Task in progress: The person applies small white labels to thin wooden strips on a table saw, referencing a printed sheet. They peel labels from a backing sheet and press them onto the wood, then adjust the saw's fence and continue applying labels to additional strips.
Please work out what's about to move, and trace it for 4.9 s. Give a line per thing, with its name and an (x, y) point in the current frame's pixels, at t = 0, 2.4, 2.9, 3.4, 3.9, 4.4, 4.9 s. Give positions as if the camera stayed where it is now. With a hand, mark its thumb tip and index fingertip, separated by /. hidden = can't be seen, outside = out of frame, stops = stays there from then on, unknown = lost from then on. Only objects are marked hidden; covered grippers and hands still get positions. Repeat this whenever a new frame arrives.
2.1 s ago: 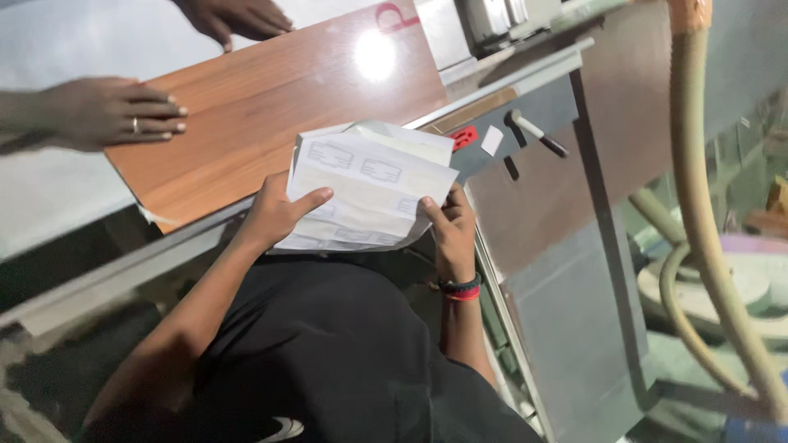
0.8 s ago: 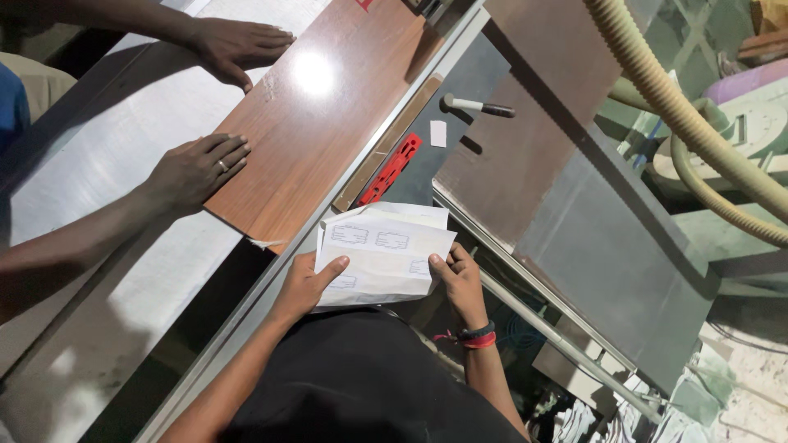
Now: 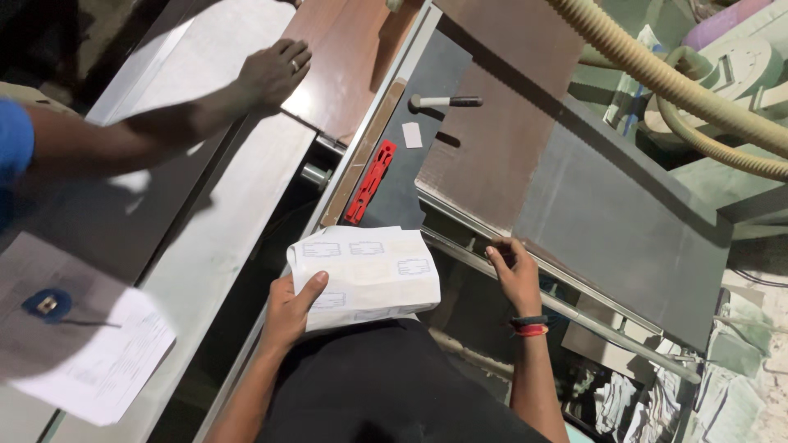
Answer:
thin wooden strip: hidden outside outside outside (502, 20) (510, 128) (503, 136)
white label sheets: (364, 277) hidden hidden (324, 294) (332, 216) (335, 206) (342, 214)
right hand: (490, 248)/(493, 242) outside outside (472, 9)/(481, 6) (496, 58)/(505, 57) (496, 230)/(512, 221) (448, 204)/(449, 190)

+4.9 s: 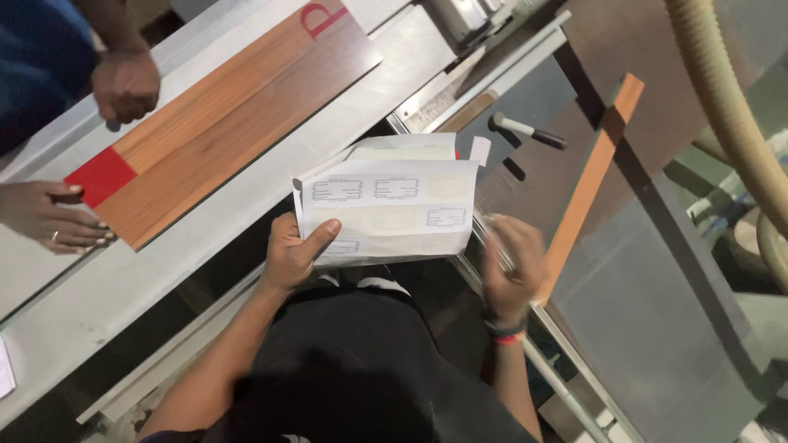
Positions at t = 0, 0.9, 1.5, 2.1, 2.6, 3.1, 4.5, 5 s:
white label sheets: (387, 203) (363, 216) (353, 218) (353, 221) (343, 229) (351, 224) (326, 235) (323, 244)
left hand: (333, 223)/(341, 215) (301, 235)/(312, 221) (285, 221)/(302, 206) (300, 238)/(317, 223) (295, 240)/(306, 224) (294, 255)/(305, 239) (276, 237)/(287, 220) (273, 237)/(285, 218)
right hand: (495, 239)/(503, 226) (431, 244)/(465, 191) (415, 249)/(459, 186) (412, 231)/(457, 181) (410, 239)/(438, 189) (408, 257)/(451, 205) (400, 277)/(429, 212) (395, 274)/(422, 214)

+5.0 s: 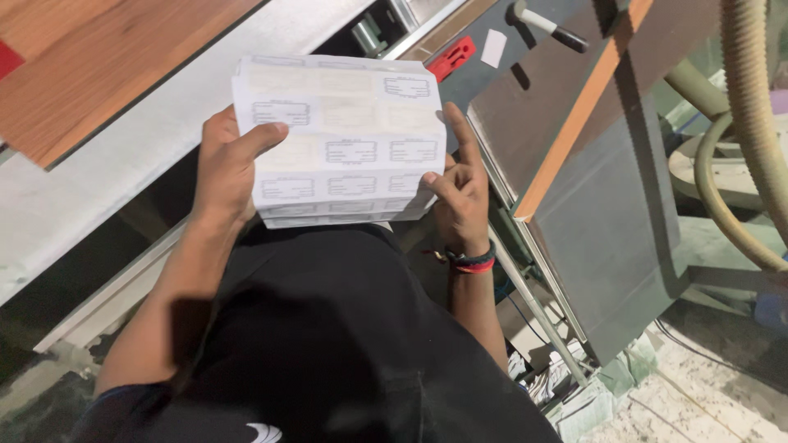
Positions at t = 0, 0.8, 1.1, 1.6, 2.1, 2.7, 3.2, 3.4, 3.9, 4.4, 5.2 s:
white label sheets: (340, 140) (334, 144) (334, 144) (328, 142) (332, 141) (330, 137) (332, 138) (334, 140) (331, 140) (325, 139) (323, 134)
left hand: (282, 127)/(292, 105) (267, 126)/(281, 108) (268, 125)/(281, 107) (265, 122)/(280, 106) (267, 119)/(280, 102) (258, 110)/(274, 90) (260, 104)/(280, 86) (260, 106)/(283, 88) (261, 109)/(286, 92) (249, 106)/(275, 88) (250, 101)/(275, 84)
right hand: (424, 179)/(453, 111) (416, 183)/(437, 112) (415, 184)/(437, 111) (417, 184)/(438, 110) (419, 189)/(444, 112) (410, 188)/(434, 120) (408, 182)/(430, 119) (409, 180)/(428, 119) (407, 175)/(426, 116) (399, 171)/(417, 112) (396, 159)/(415, 101)

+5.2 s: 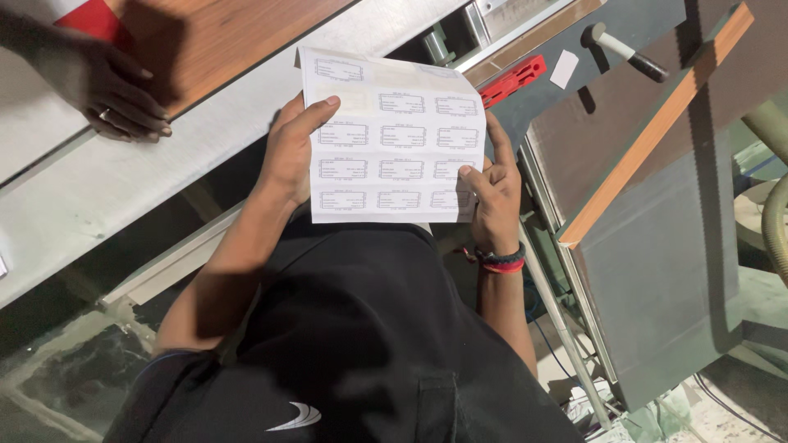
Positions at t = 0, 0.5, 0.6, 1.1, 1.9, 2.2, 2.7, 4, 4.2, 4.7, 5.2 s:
white label sheets: (393, 138) (389, 137) (389, 137) (386, 135) (412, 118) (433, 108) (523, 105) outside outside outside (479, 68)
left hand: (333, 100)/(355, 87) (332, 104)/(351, 88) (331, 103)/(348, 86) (325, 100)/(343, 79) (369, 159)/(367, 154) (350, 107)/(379, 106) (358, 98)/(361, 93) (492, 116)/(495, 115) (471, 50)/(460, 49) (630, 198)/(646, 146) (417, 50)/(414, 37)
right hand: (459, 170)/(484, 116) (458, 167)/(483, 111) (458, 171)/(483, 111) (468, 211)/(490, 130) (478, 144)/(493, 114) (518, 134)/(537, 103) (636, 131)/(672, 90) outside outside (657, 103)/(681, 61) (578, 87)/(579, 41)

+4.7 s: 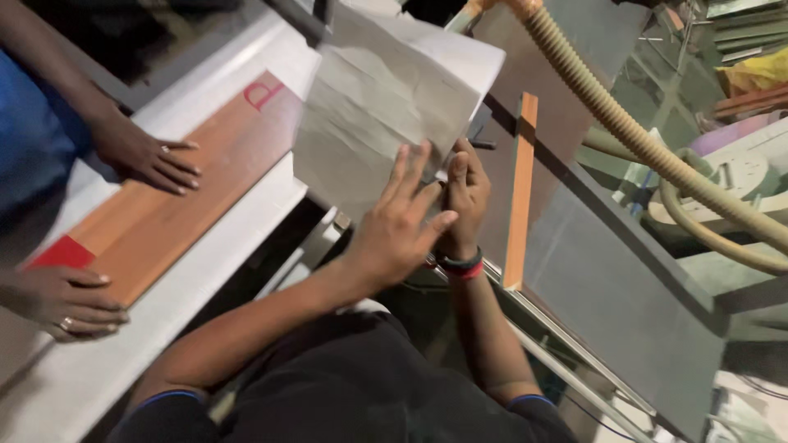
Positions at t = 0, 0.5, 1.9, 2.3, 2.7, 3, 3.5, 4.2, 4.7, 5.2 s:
white label sheets: (388, 111) (344, 183) (322, 242) (294, 235) (312, 252) (360, 256) (467, 275) (509, 305) (510, 307) (503, 313)
left hand: (449, 214)/(440, 183) (296, 187)/(296, 182) (338, 246)/(345, 244) (339, 237)/(353, 245) (365, 245)/(373, 242) (419, 251)/(422, 245) (499, 269)/(495, 264) (547, 297)/(539, 298) (542, 303)/(536, 296) (541, 307)/(534, 293)
right hand: (447, 161)/(445, 136) (408, 171)/(401, 148) (408, 248)/(414, 233) (352, 268)/(366, 242) (381, 264)/(388, 251) (438, 269)/(439, 256) (524, 297)/(532, 282) (561, 303)/(561, 296) (558, 308)/(557, 298) (553, 300)/(550, 297)

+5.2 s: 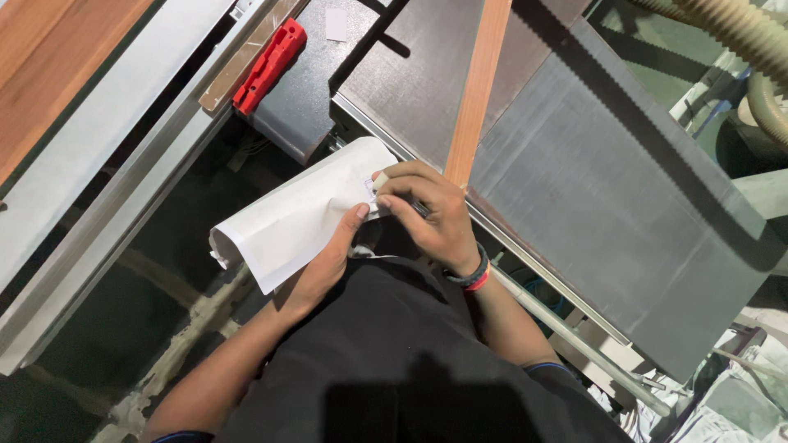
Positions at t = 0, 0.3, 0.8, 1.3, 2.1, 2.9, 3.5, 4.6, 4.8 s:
white label sheets: (302, 212) (303, 222) (325, 227) (435, 229) (444, 198) (441, 201) (440, 201) (438, 201) (425, 205)
left hand: (363, 207)/(375, 190) (358, 216)/(370, 205) (357, 233)/(360, 223) (442, 250)/(442, 231) (452, 220)/(452, 212) (451, 223)/(450, 215) (451, 223)/(452, 211) (447, 225)/(449, 217) (433, 232)/(437, 217)
right hand: (386, 198)/(384, 194) (380, 206)/(375, 190) (495, 128)/(482, 127) (425, 138)/(425, 138) (507, 26)/(504, 24) (472, 131)/(473, 118) (458, 129)/(462, 95) (454, 149)/(466, 117) (452, 165)/(475, 133)

